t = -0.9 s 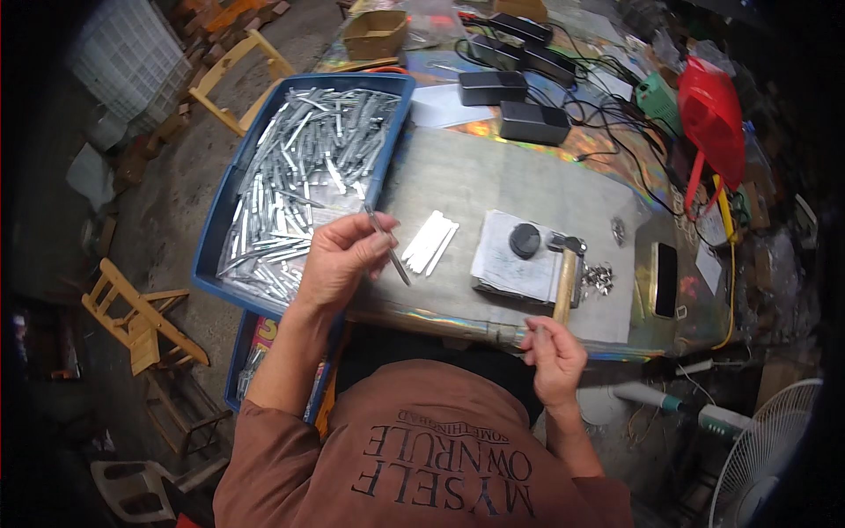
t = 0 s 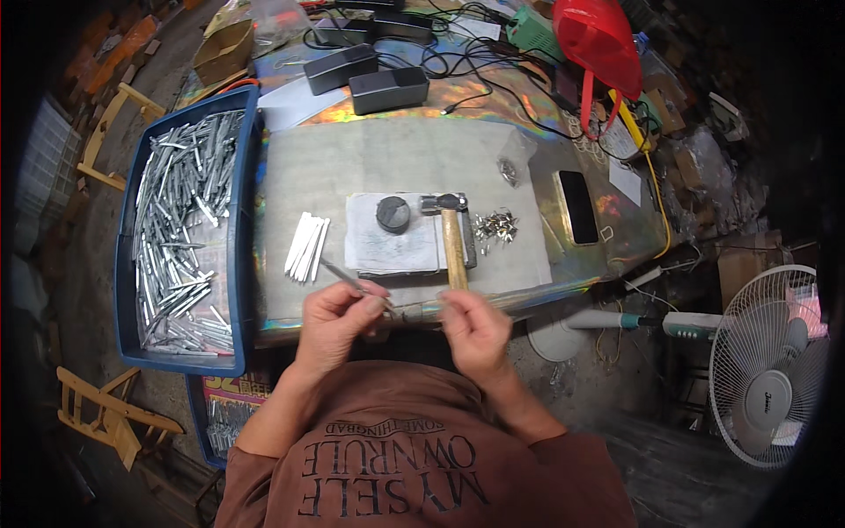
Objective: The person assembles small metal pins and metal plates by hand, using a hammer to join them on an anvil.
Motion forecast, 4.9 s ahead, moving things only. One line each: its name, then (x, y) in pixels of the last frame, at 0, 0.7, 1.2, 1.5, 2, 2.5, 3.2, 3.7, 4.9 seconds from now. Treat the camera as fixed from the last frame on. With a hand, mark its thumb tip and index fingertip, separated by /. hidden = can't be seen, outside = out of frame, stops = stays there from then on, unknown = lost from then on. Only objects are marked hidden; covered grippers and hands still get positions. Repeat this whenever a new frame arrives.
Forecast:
long narrow metal plate: (355, 284) (347, 288) (357, 289) (394, 297) (406, 300) (392, 297) (372, 288) (373, 292) (358, 218)
small metal pin: hidden hidden (507, 248) (477, 285) (426, 309) (421, 308) (411, 309) (407, 308) hidden
left hand: (381, 302)/(385, 298) (367, 298)/(371, 298) (376, 302)/(381, 301) (407, 312)/(412, 311) (419, 316)/(420, 324) (406, 310)/(408, 320) (385, 294)/(395, 292) (394, 303)/(398, 299) (378, 229)/(383, 232)
right hand: (450, 302)/(450, 295) (490, 249)/(496, 249) (510, 249)/(508, 244) (484, 274)/(480, 275) (432, 305)/(435, 307) (427, 304)/(430, 309) (420, 306)/(414, 313) (420, 307)/(413, 310) (432, 313)/(417, 307)

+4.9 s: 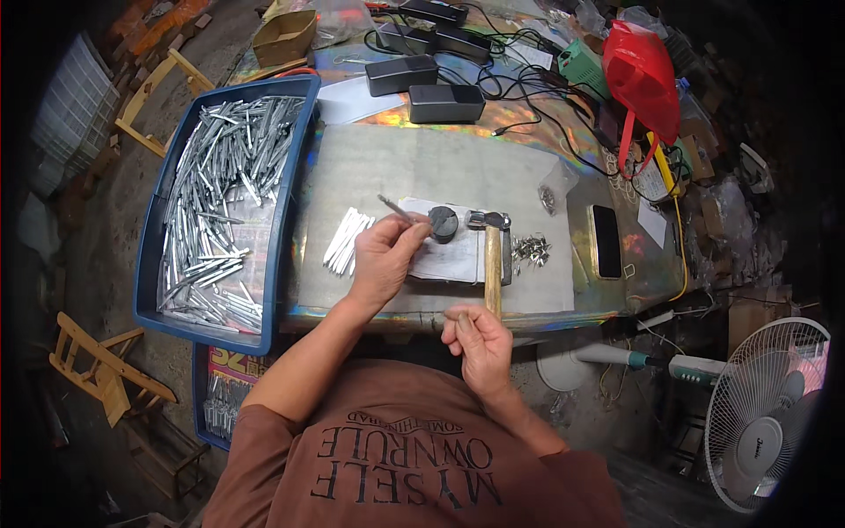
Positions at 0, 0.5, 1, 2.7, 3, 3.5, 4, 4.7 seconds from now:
long narrow metal plate: (405, 215) (419, 201) hidden (463, 245) (464, 240) (466, 238) (457, 227) (459, 300)
wooden-handled ball-peen hammer: (494, 259) (494, 259) (494, 259) (513, 251) (598, 232) (523, 233) (503, 250) (491, 248)
left hand: (424, 229)/(427, 232) (434, 211)/(436, 212) (445, 216)/(445, 210) (454, 225)/(453, 218) (454, 223)/(452, 216) (455, 222)/(453, 218) (448, 217)/(451, 209) (445, 292)/(441, 285)
right hand: (464, 316)/(450, 308) (461, 330)/(449, 324) (477, 317)/(468, 309) (519, 294)/(528, 247) (561, 288)/(581, 234) (553, 272)/(565, 222) (506, 273)/(508, 241) (455, 308)/(461, 280)

